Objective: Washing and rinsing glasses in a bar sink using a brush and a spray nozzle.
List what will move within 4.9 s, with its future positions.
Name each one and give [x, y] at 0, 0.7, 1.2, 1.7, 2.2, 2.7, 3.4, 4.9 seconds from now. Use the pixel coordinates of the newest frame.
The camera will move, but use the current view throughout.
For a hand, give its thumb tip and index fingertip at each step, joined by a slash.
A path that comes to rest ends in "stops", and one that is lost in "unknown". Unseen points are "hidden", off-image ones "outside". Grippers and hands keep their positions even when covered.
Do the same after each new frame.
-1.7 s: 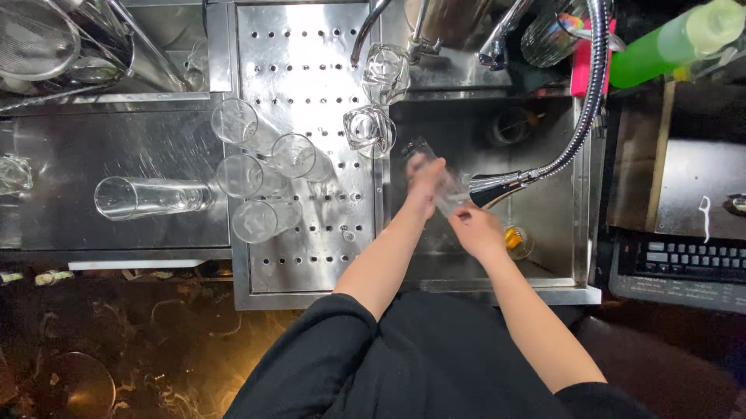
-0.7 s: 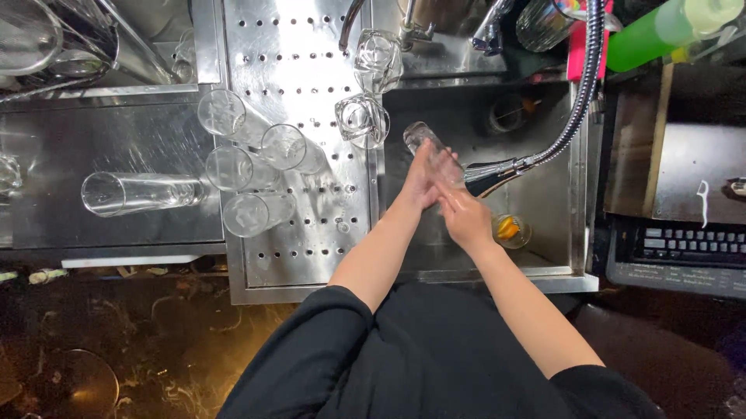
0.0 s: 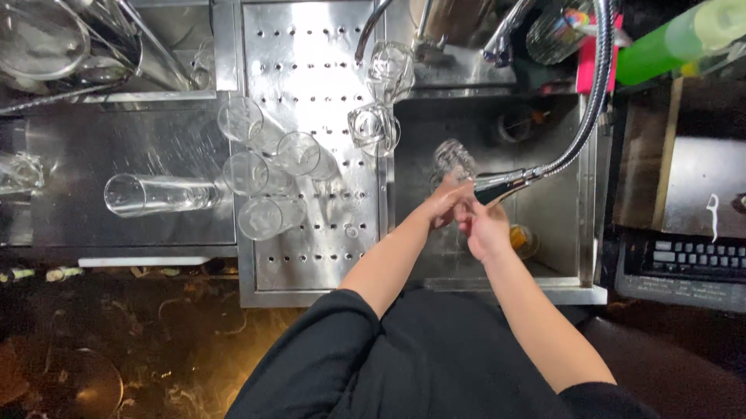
tall clear glass: [456, 172] [448, 184] [449, 178] [447, 166] [442, 177] [452, 197] [397, 249] [179, 237]
tall clear glass: [270, 216] [270, 216] [270, 216] [270, 216] [270, 216] [270, 216] [270, 216] [352, 224]
chrome spray nozzle on flexible hose: [501, 185] [501, 185] [501, 185] [523, 184] [535, 184] stops
left hand: [478, 189]/[467, 170] [450, 166]/[456, 177] [459, 165]/[435, 151] [462, 177]/[436, 135] [437, 193]/[426, 150] [435, 208]/[424, 155] [390, 287]/[359, 207] [230, 230]/[187, 249]
right hand: [469, 196]/[467, 198] [454, 213]/[447, 201] [505, 212]/[518, 201] [544, 171]/[550, 161] [569, 182]/[598, 165] [499, 234]/[525, 213] [414, 269]/[433, 225] [368, 249]/[356, 246]

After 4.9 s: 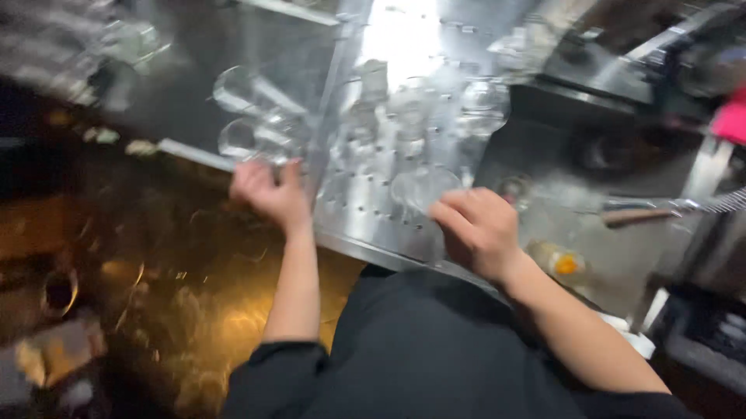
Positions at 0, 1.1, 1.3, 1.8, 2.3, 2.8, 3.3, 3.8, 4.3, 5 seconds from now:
tall clear glass: [427, 191] [538, 209] [541, 195] [555, 199] [564, 201] [566, 205] [567, 201] [537, 214] stops
left hand: [304, 160]/[261, 164] [524, 187]/[513, 199] [520, 181]/[511, 185] [539, 191]/[538, 218] [552, 228]/[552, 195] [545, 218]/[552, 208] [541, 206]/[546, 212] [512, 205]/[508, 213] [512, 206]/[510, 209] [504, 195]/[507, 209]
right hand: [443, 218]/[431, 212] [552, 220]/[561, 223] [569, 208]/[572, 208] [566, 178]/[553, 188] [585, 175]/[565, 184] [598, 189]/[556, 191] [601, 185]/[566, 183] [572, 193]/[596, 196] [557, 197]/[587, 197] [546, 196]/[590, 194]

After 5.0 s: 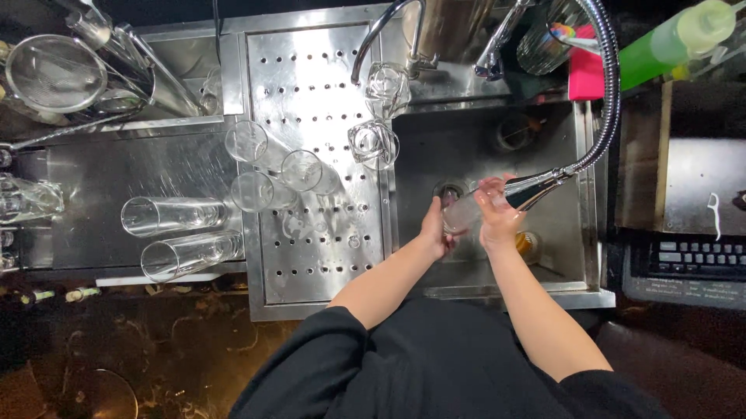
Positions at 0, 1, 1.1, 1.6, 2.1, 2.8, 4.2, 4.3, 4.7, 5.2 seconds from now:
tall clear glass: [474, 206] [486, 206] [487, 208] [475, 208] [492, 205] [470, 201] [501, 209] [499, 211] [489, 212] [472, 226]
left hand: [442, 200]/[452, 211] [466, 202]/[469, 203] [473, 199]/[478, 203] [446, 199]/[454, 203] [467, 198]/[469, 191] [429, 191]/[442, 203] [509, 216]/[516, 213] [507, 209]/[512, 205] [504, 217]/[496, 199] [461, 245]/[460, 227]
right hand: [472, 190]/[507, 176] [510, 185]/[498, 189] [518, 184]/[506, 187] [482, 201]/[495, 190] [527, 193]/[519, 193] [473, 204]/[486, 186] [502, 187]/[492, 181] [503, 185]/[492, 180] [485, 191]/[472, 190] [466, 200]/[458, 204]

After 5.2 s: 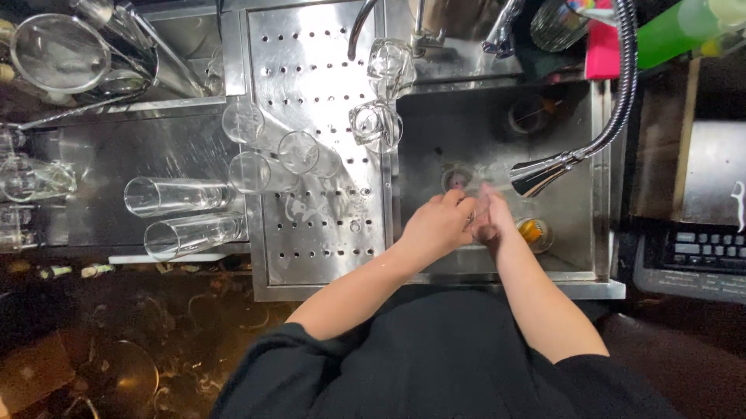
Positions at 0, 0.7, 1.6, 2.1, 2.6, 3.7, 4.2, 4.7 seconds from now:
tall clear glass: [480, 212] [449, 199] [170, 310] [140, 237] [131, 222] stops
tall clear glass: [307, 155] [307, 155] [324, 145] [429, 194] [489, 189] [490, 188] [493, 179] [506, 178]
left hand: [468, 231]/[467, 212] [448, 211]/[460, 163] [255, 291]/[217, 276] [194, 218]/[149, 217] [231, 281]/[231, 280] [460, 184]/[462, 191] [490, 208]/[479, 184] [521, 196]/[530, 181]
right hand: [476, 185]/[468, 189] [492, 207]/[453, 211] [342, 178]/[335, 159] [439, 218]/[445, 218] [487, 202]/[497, 200] [507, 174]/[521, 172] [490, 162]/[485, 169] [523, 150]/[492, 165]

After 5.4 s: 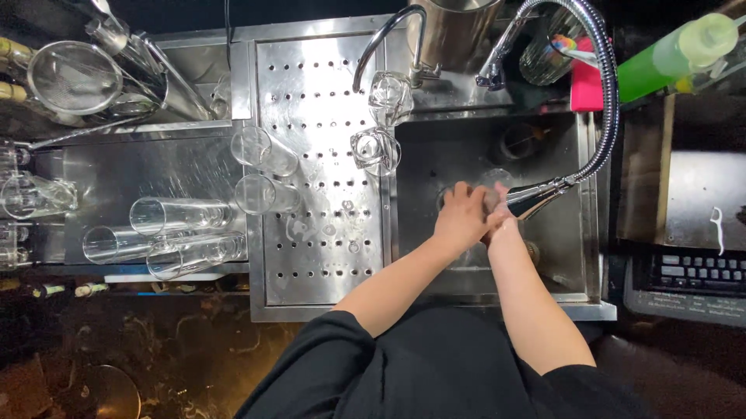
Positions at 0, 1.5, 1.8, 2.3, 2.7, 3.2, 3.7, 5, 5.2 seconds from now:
tall clear glass: [492, 200] [499, 205] [484, 209] [478, 226] [471, 221] [470, 227] [472, 227] [493, 211] [502, 205]
left hand: [502, 219]/[484, 198] [502, 204]/[498, 198] [487, 223]/[466, 217] [467, 220]/[465, 221] [449, 223]/[459, 233] [448, 222]/[451, 226] [450, 221]/[454, 224] [492, 242]/[477, 217] [475, 229]/[473, 219]
right hand: [523, 176]/[498, 190] [495, 175]/[478, 187] [498, 177]/[488, 190] [518, 200]/[495, 189] [480, 204]/[499, 186] [486, 208]/[505, 194] [494, 201]/[513, 193] [499, 200]/[496, 192] [528, 189]/[502, 186]

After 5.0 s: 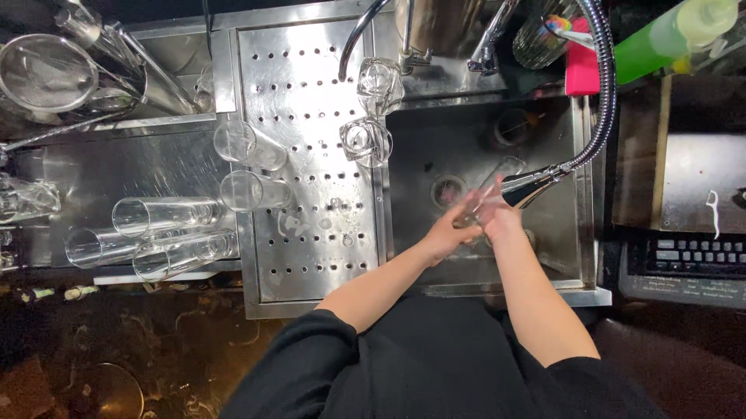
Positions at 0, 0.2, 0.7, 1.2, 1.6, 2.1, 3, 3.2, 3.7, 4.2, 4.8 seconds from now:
tall clear glass: [488, 193] [497, 187] [476, 202] [474, 202] [477, 206] [481, 210] [478, 211] [482, 206] [437, 229] [382, 258] [383, 231]
left hand: [487, 225]/[472, 200] [470, 212]/[468, 202] [455, 206]/[461, 216] [445, 203]/[447, 210] [444, 208]/[451, 216] [441, 204]/[448, 213] [445, 204]/[451, 213] [456, 210]/[457, 217] [395, 260]/[395, 248] [365, 283]/[313, 256] [368, 281]/[312, 253]
right hand: [494, 182]/[491, 174] [523, 170]/[497, 167] [473, 193]/[484, 177] [466, 203]/[489, 188] [463, 210]/[480, 198] [463, 219]/[479, 200] [457, 224]/[478, 198] [467, 220]/[486, 202] [429, 253]/[429, 208] [396, 279]/[373, 236] [391, 248]/[373, 202]

